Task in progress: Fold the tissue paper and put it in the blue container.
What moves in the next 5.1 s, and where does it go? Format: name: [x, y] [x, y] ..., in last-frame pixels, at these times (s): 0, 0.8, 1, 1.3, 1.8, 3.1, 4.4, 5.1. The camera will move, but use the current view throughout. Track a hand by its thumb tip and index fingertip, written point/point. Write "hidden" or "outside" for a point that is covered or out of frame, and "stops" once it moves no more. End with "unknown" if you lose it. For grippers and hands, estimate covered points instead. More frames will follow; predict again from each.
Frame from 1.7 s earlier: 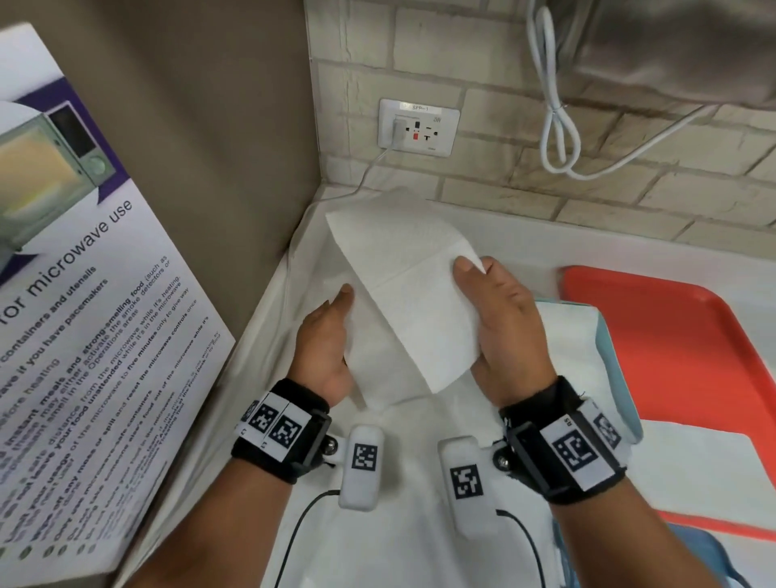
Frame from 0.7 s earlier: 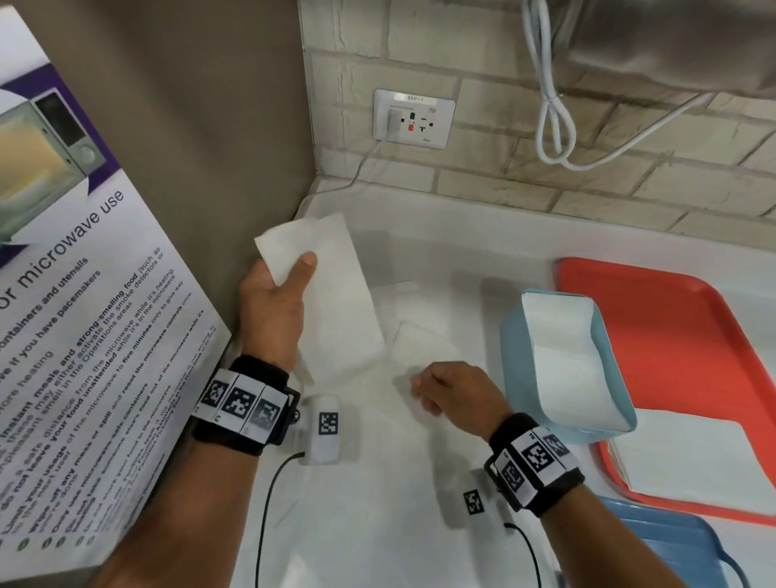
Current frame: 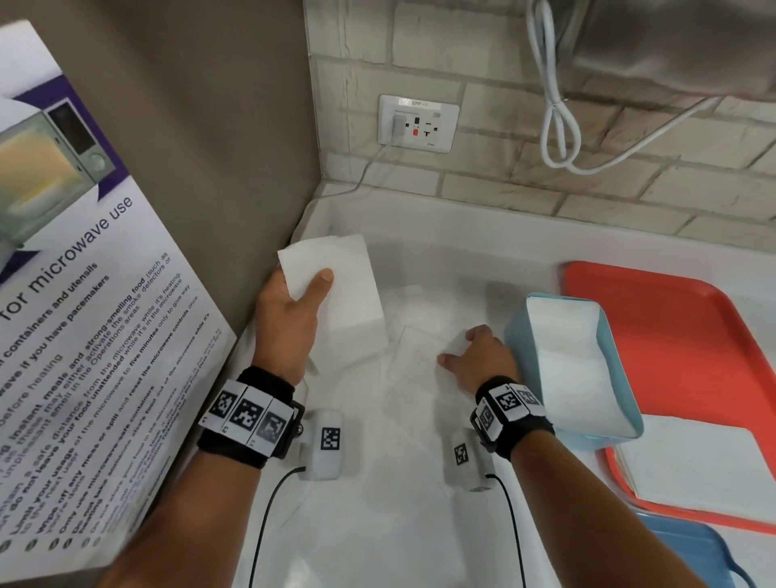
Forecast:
stack of folded white tissues: [339, 301] [353, 311] [367, 327] [368, 291] [367, 351] [395, 321] [335, 297] [351, 303]
white tissue sheet: [424, 364] [438, 311] [435, 301] [418, 300] [405, 311] [395, 321] hidden hidden
left hand: [324, 271]/[320, 258] [328, 295]/[356, 290] [371, 285]/[387, 291] [406, 305]/[396, 313] [403, 304]/[367, 316] [389, 280]/[383, 259] [326, 284]/[269, 223] [325, 292]/[330, 261]
right hand: [441, 354]/[467, 340] [463, 297]/[459, 294] [458, 283]/[464, 278] [439, 278]/[461, 268] [409, 309]/[415, 294] [388, 318]/[418, 276] [402, 384]/[425, 360] [455, 291]/[454, 292]

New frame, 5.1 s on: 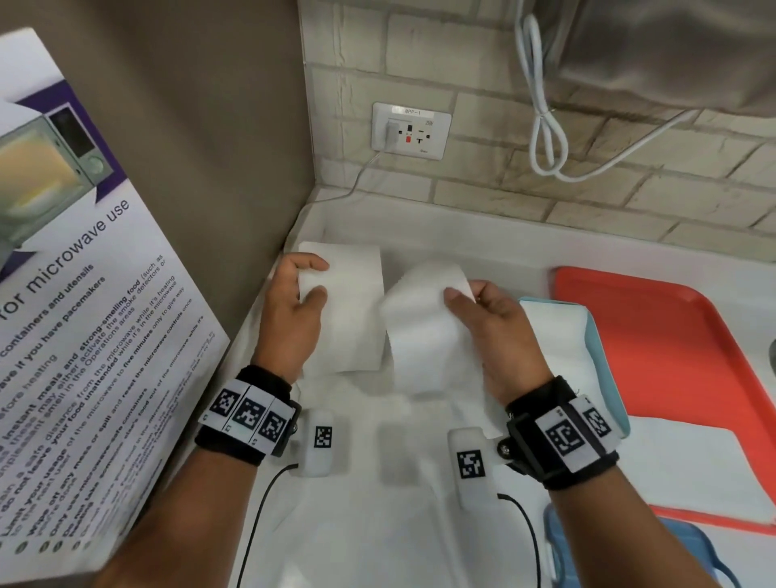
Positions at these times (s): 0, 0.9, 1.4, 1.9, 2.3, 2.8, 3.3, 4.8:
stack of folded white tissues: [344, 307] [379, 312] [372, 316] [328, 279] [308, 285] [309, 287] [308, 292] [329, 287]
white tissue sheet: [427, 327] [379, 312] hidden hidden hidden hidden hidden hidden
white tissue sheet: hidden hidden hidden hidden hidden [391, 398] [410, 373] hidden
left hand: [319, 295]/[324, 265] [358, 279]/[364, 269] [367, 283]/[366, 267] [325, 260]/[317, 239] [299, 261]/[290, 245] [291, 256]/[289, 244] [290, 257]/[293, 251] [312, 249]/[310, 241]
right hand: [447, 294]/[446, 295] [385, 317]/[412, 295] [386, 358]/[385, 342] [404, 374]/[409, 379] [348, 367]/[363, 370] [411, 335]/[414, 341] [429, 314]/[439, 320] [426, 343]/[421, 328]

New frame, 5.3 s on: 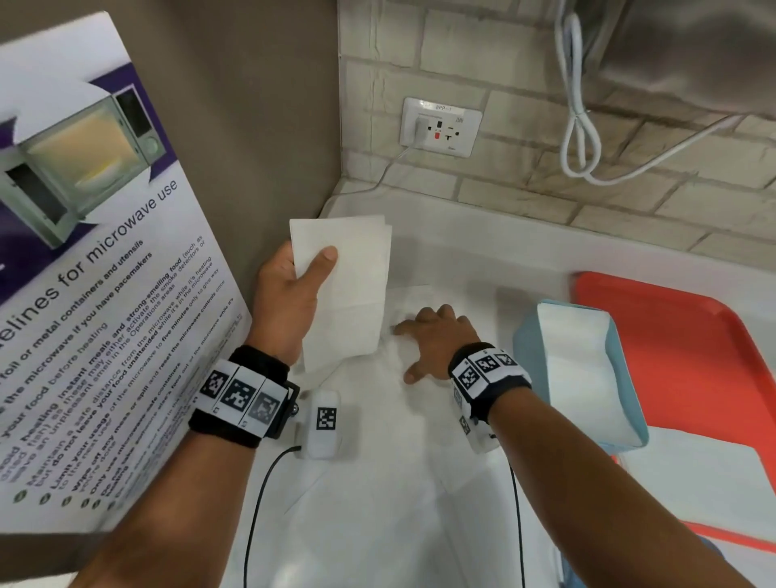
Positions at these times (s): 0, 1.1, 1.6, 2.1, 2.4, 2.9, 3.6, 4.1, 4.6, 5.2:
stack of folded white tissues: [347, 289] [394, 294] [377, 309] [382, 259] [384, 321] [404, 303] [389, 299] [407, 328] [402, 339] [545, 354]
white tissue sheet: hidden [436, 299] [429, 308] [444, 349] [421, 353] [403, 303] hidden hidden hidden hidden
left hand: [330, 250]/[330, 241] [421, 290]/[425, 286] [420, 292]/[365, 314] [335, 219]/[384, 248] [421, 287]/[420, 292] [389, 269]/[388, 248] [366, 258]/[338, 230] [372, 328]/[362, 308] [381, 345]/[365, 336] [523, 281]/[487, 248]
right hand: [404, 377]/[395, 326] [455, 267]/[448, 268] [456, 275]/[459, 279] [424, 313]/[425, 311] [404, 275]/[410, 275] [392, 315]/[410, 272] [410, 329]/[419, 309] [462, 344]/[453, 323] [440, 358]/[440, 336] [556, 376]/[576, 337]

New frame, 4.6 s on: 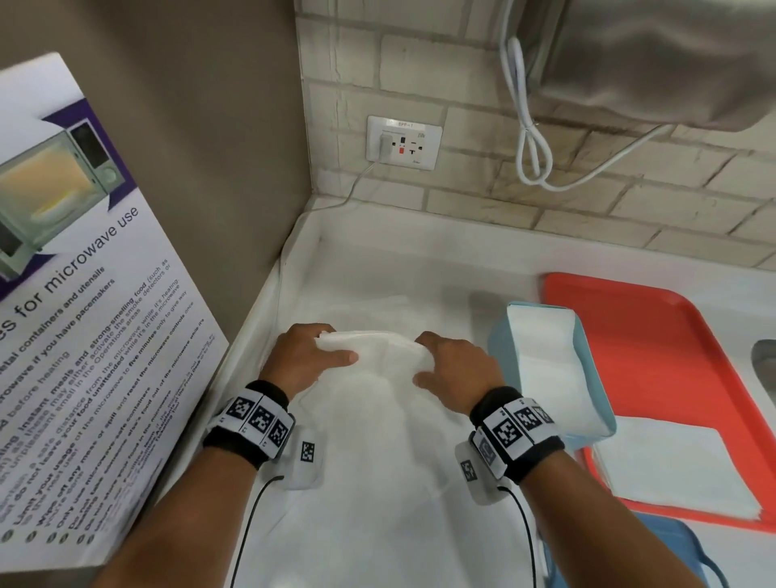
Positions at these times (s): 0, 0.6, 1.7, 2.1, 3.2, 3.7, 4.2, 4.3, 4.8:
stack of folded white tissues: [376, 349] [527, 357] [609, 355] [596, 368] [532, 366] stops
bunch of folded white tissues: hidden hidden hidden hidden hidden hidden [393, 384] [400, 372] [376, 331]
left hand: [358, 357]/[342, 349] [488, 286]/[453, 256] [561, 358]/[563, 336] [553, 386]/[561, 352] [326, 339]/[329, 344] [327, 348]/[328, 352] [360, 342]/[361, 331] [378, 342]/[374, 319] [370, 317]/[371, 297]
right hand: [416, 365]/[416, 343] [524, 375]/[541, 336] [539, 396]/[542, 388] [528, 446]/[527, 423] [402, 406]/[408, 391] [374, 392]/[379, 359] [406, 339]/[394, 327] [410, 324]/[402, 312] [395, 320]/[391, 309]

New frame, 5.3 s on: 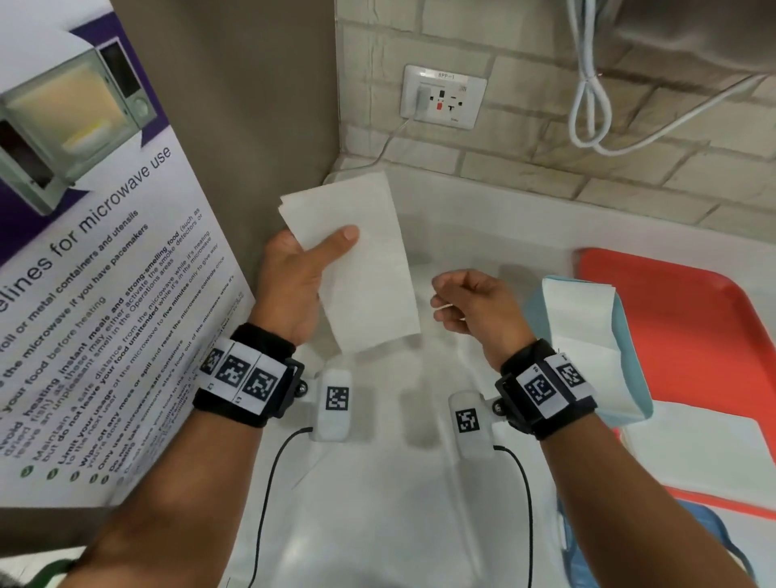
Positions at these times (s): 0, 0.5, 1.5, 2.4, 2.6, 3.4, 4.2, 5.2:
bunch of folded white tissues: [358, 261] [334, 241] [356, 256] [400, 293] [392, 282] [345, 248] [349, 273] [397, 282]
white tissue sheet: hidden hidden [417, 299] [400, 293] hidden hidden hidden hidden
white tissue sheet: hidden hidden hidden hidden hidden hidden [410, 291] [397, 282]
left hand: [357, 234]/[349, 215] [332, 225]/[323, 207] [353, 230]/[363, 226] [392, 239]/[398, 244] [386, 250]/[387, 235] [334, 218]/[326, 205] [354, 238]/[358, 225] [392, 249]/[390, 237]
right hand: [439, 286]/[435, 287] [361, 356]/[369, 315] [447, 245]/[454, 253] [430, 247]/[436, 252] [415, 268]/[423, 252] [401, 361]/[415, 319] [436, 256]/[440, 265] [410, 260]/[425, 257]

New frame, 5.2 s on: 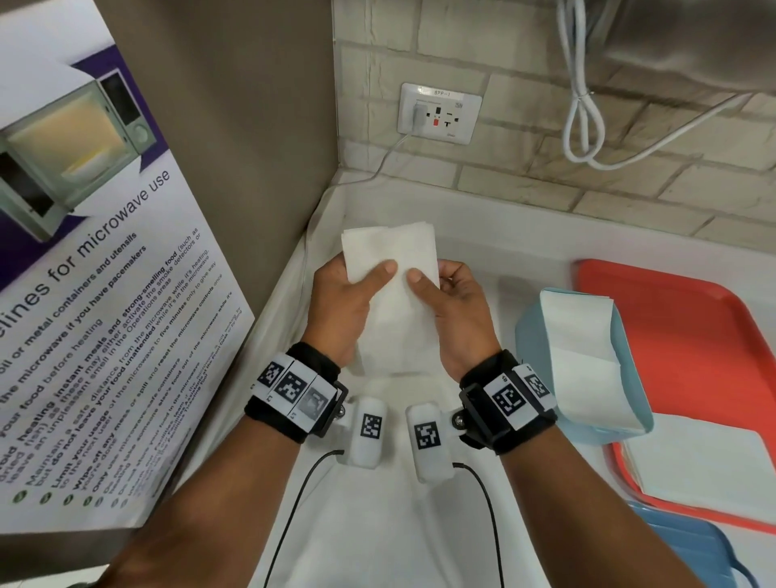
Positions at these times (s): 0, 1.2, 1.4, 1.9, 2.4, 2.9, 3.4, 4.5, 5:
bunch of folded white tissues: [394, 297] [329, 262] [329, 266] [332, 272] [368, 309] [375, 310] [375, 299] [333, 272] [336, 271]
white tissue sheet: hidden [394, 309] [401, 314] [426, 307] [430, 266] [375, 310] [375, 299] hidden hidden
left hand: [389, 264]/[387, 252] [321, 232]/[313, 221] [322, 231]/[315, 220] [320, 234]/[319, 228] [350, 259]/[355, 258] [327, 243]/[344, 247] [357, 248]/[357, 239] [319, 232]/[315, 217] [326, 232]/[322, 219]
right hand: [408, 275]/[422, 272] [397, 330]/[408, 316] [405, 318]/[420, 312] [443, 296]/[450, 299] [462, 240]/[473, 241] [412, 305]/[420, 306] [410, 303]/[419, 305] [423, 313]/[446, 315] [446, 279]/[455, 281]

